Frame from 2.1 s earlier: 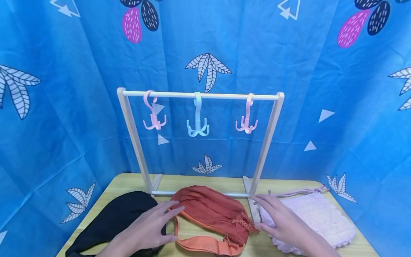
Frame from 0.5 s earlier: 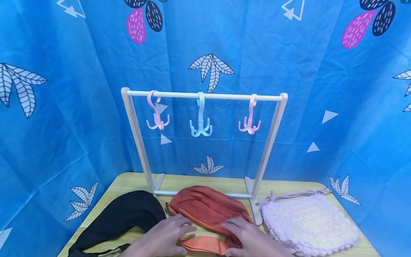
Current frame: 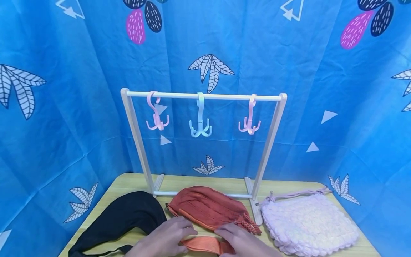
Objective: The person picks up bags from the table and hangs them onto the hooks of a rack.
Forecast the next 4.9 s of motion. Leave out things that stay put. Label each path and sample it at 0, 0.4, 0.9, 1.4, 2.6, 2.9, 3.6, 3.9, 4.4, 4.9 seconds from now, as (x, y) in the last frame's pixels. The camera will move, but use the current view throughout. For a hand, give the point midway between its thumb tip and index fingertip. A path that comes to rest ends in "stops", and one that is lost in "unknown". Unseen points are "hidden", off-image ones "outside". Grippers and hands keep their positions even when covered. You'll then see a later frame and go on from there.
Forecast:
rust-orange waist bag: (209, 210) (209, 210) (210, 210) (209, 212) (208, 212) (207, 212) (202, 217) (198, 215) (191, 202) (183, 193)
left hand: (191, 244) (193, 246) (192, 246) (195, 246) (188, 226) (187, 217) (182, 195) (178, 191) (170, 178) (160, 165)
right hand: (213, 244) (212, 247) (210, 247) (212, 243) (217, 227) (218, 221) (213, 198) (210, 193) (202, 179) (196, 168)

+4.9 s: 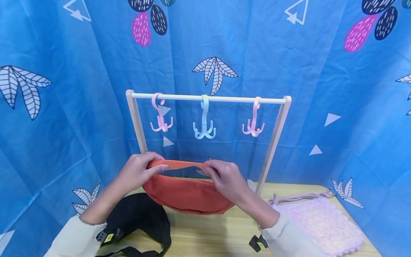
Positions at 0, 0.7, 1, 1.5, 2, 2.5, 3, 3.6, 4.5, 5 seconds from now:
rust-orange waist bag: (187, 195) (177, 185) (174, 182) (170, 175) (167, 170) (166, 164) (167, 162) (168, 164) (163, 178) (161, 184)
left hand: (163, 167) (154, 150) (151, 143) (146, 131) (142, 124) (140, 117) (142, 116) (141, 120) (139, 131) (141, 136)
right hand: (200, 169) (192, 160) (189, 155) (185, 146) (182, 138) (180, 130) (182, 124) (182, 123) (175, 137) (174, 139)

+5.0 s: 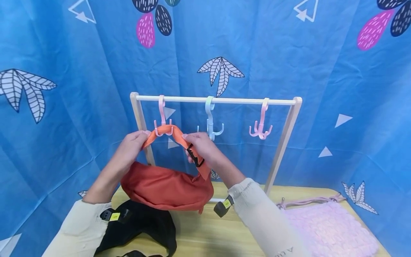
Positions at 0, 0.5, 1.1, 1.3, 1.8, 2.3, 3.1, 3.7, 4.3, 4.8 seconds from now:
rust-orange waist bag: (166, 187) (167, 194) (171, 195) (170, 196) (170, 197) (170, 197) (172, 196) (172, 195) (170, 194) (168, 193)
left hand: (146, 138) (147, 141) (149, 147) (148, 151) (146, 156) (145, 159) (141, 166) (137, 179) (131, 194) (132, 204)
right hand: (179, 141) (179, 144) (183, 149) (184, 151) (183, 152) (186, 155) (196, 164) (199, 173) (203, 182) (201, 191)

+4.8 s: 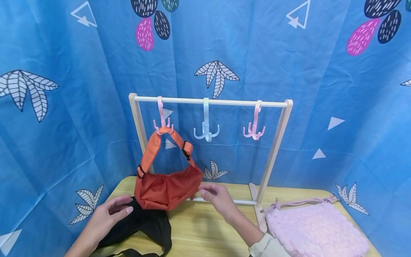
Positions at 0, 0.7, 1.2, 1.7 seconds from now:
left hand: (128, 202) (132, 215) (132, 231) (129, 243)
right hand: (197, 190) (186, 204) (174, 217) (163, 230)

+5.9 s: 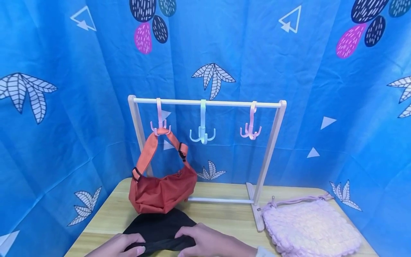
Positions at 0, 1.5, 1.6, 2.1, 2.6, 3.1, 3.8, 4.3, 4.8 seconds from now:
black waist bag: (159, 226) (186, 222) (187, 221) (190, 220) (196, 219) (201, 224) (203, 206) (205, 195) (207, 186)
left hand: (140, 251) (172, 220) (173, 219) (179, 211) (180, 198) (180, 181) (180, 162) (184, 148) (185, 133)
right hand: (173, 248) (202, 220) (203, 219) (210, 216) (212, 202) (213, 184) (214, 163) (218, 150) (220, 137)

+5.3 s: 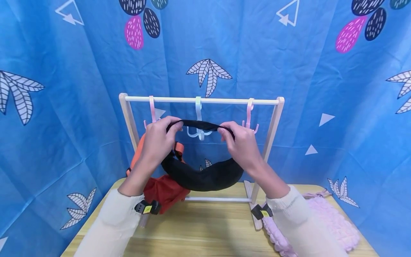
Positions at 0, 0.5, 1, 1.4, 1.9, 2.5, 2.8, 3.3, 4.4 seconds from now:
black waist bag: (203, 181) (203, 178) (203, 177) (203, 179) (205, 182) (205, 188) (205, 190) (204, 194) (202, 200)
left hand: (179, 121) (179, 117) (179, 118) (179, 120) (183, 124) (184, 132) (184, 134) (185, 138) (184, 148)
right hand: (216, 129) (216, 129) (214, 131) (213, 133) (215, 136) (216, 141) (215, 143) (214, 146) (212, 158)

